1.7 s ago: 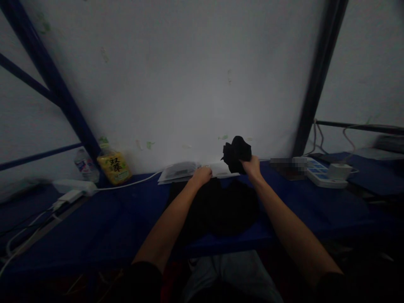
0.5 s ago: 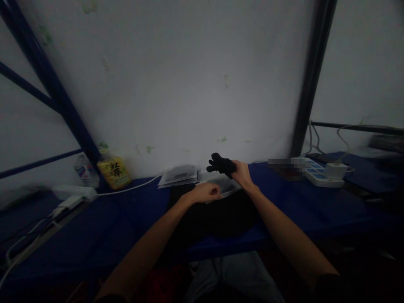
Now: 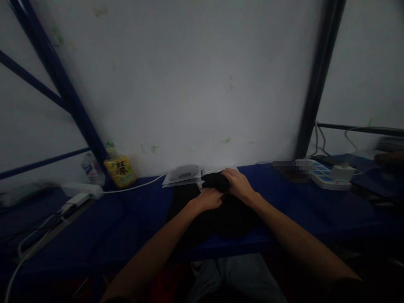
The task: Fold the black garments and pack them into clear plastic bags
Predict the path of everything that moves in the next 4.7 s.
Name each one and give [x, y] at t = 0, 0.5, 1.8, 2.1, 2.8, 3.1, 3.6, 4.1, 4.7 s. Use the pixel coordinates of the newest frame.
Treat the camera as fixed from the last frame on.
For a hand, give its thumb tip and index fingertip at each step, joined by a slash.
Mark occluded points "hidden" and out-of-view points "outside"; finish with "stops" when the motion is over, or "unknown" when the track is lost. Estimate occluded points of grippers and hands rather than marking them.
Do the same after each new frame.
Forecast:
black garment: [217, 181] [221, 191] hidden hidden hidden hidden hidden hidden [211, 183]
clear plastic bag: [211, 190] hidden [218, 188] [219, 187] [220, 188] [216, 185] [215, 186] [209, 182] [209, 183]
right hand: [229, 183]/[220, 175] [232, 196]/[223, 194] unknown

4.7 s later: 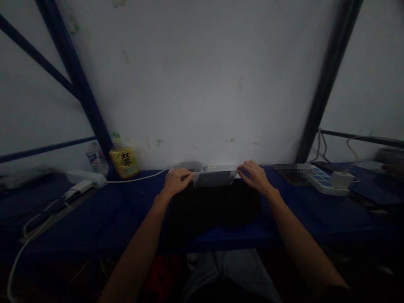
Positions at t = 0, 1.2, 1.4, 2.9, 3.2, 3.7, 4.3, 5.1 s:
black garment: [215, 179] [218, 197] [218, 199] hidden hidden hidden hidden hidden
black garment: [211, 207] [211, 207] [211, 207] [214, 200] [209, 203] [205, 202] [201, 203] [187, 210]
clear plastic bag: [215, 178] [218, 197] [218, 198] [188, 165] stops
left hand: [193, 174]/[194, 176] [219, 204]/[220, 188] [218, 210]/[221, 188] [191, 172]/[194, 172] [186, 183]/[190, 180] [180, 180]/[181, 179] [173, 228]/[180, 225] [177, 228]/[182, 218]
right hand: [239, 171]/[238, 172] [219, 197]/[217, 184] [221, 193]/[218, 184] [225, 188]/[220, 184] [218, 180]/[215, 176] [224, 174]/[219, 172] [240, 201]/[237, 199] [213, 198]/[212, 199]

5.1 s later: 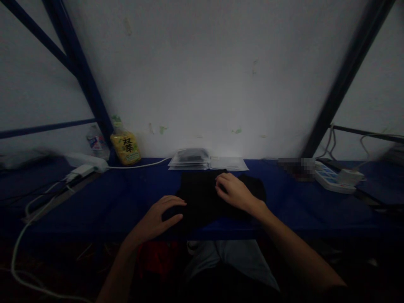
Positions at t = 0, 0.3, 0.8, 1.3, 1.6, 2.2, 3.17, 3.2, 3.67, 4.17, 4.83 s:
black garment: [206, 198] [207, 198] [213, 195] [208, 207] [208, 199] [205, 203] [216, 172] [221, 165] [249, 150] [258, 141] [231, 177]
clear plastic bag: [229, 163] [229, 163] [229, 163] [229, 163] [229, 163] [229, 163] [229, 163] [229, 163] [229, 162] [232, 162] [210, 173]
left hand: [182, 215]/[187, 206] [179, 209]/[185, 197] [181, 207]/[183, 190] [184, 214]/[187, 195] [185, 216]/[193, 201] [185, 215]/[191, 200] [186, 196]/[186, 190] [188, 194]/[188, 188] [231, 169]/[230, 164] [229, 168]/[234, 168] [223, 190]/[228, 188]
right hand: [218, 188]/[217, 189] [222, 186]/[222, 189] [235, 179]/[238, 180] [196, 183]/[192, 180] [231, 185]/[214, 182] [221, 202]/[201, 202] [226, 173]/[216, 167] [229, 169]/[220, 162] [252, 150]/[252, 152] [260, 148]/[258, 142] [242, 181]/[232, 171]

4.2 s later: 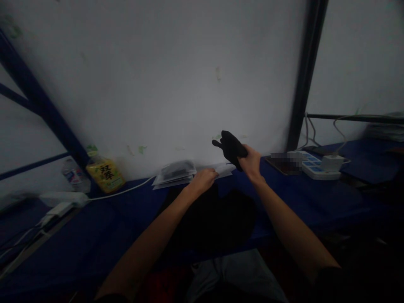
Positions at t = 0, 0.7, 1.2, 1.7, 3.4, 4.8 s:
black garment: [232, 148] [213, 190] [213, 174] [212, 202] hidden hidden
clear plastic bag: [216, 172] [195, 188] [202, 188] [200, 183] [207, 190] [202, 191]
left hand: [213, 179]/[219, 178] [210, 204]/[216, 200] [207, 201]/[220, 191] [207, 205]/[216, 183] [204, 208]/[224, 192] [191, 209]/[195, 205]
right hand: [238, 153]/[236, 148] [226, 191]/[214, 183] [226, 180]/[217, 170] [226, 204]/[211, 202] [207, 204]/[201, 193] [200, 206]/[197, 206]

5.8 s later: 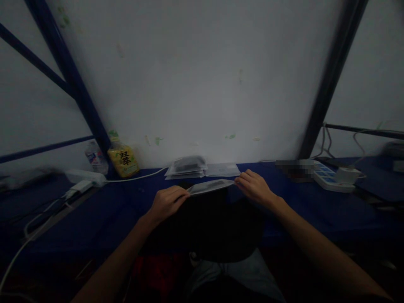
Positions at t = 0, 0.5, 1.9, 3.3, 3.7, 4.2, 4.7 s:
black garment: [211, 185] [213, 198] [215, 197] hidden hidden hidden hidden
black garment: [213, 223] [213, 223] [213, 223] [218, 204] [217, 208] [214, 204] [215, 198]
clear plastic bag: [211, 186] [212, 198] [211, 193] [186, 161] stops
left hand: [187, 198]/[189, 197] [213, 196]/[212, 183] [215, 206]/[217, 193] [191, 170]/[195, 160] [193, 188]/[202, 184] [192, 182]/[194, 180] [190, 182]/[193, 180]
right hand: [236, 185]/[235, 185] [216, 187]/[212, 180] [217, 188]/[213, 183] [228, 189]/[226, 177] [230, 192]/[228, 183] [233, 180]/[229, 177] [236, 179]/[233, 177]

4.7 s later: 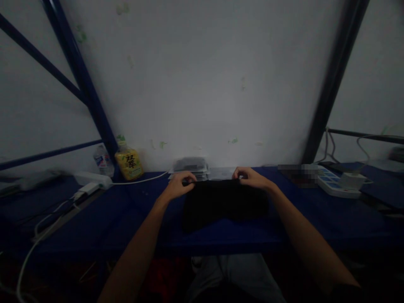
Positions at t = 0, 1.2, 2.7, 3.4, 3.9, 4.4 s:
black garment: [219, 201] [214, 213] [220, 204] [238, 181] [228, 172] [231, 193]
clear plastic bag: [223, 173] [223, 173] [223, 173] [224, 173] [221, 183] [216, 181]
left hand: [194, 185]/[197, 183] [203, 204]/[202, 200] [210, 200]/[209, 189] [225, 182]/[226, 180] [230, 194]/[238, 191] [229, 199]/[235, 185]
right hand: [240, 183]/[236, 180] [223, 194]/[224, 194] [241, 200]/[223, 197] [251, 188]/[245, 184] [240, 179]/[234, 171] [248, 197]/[232, 192]

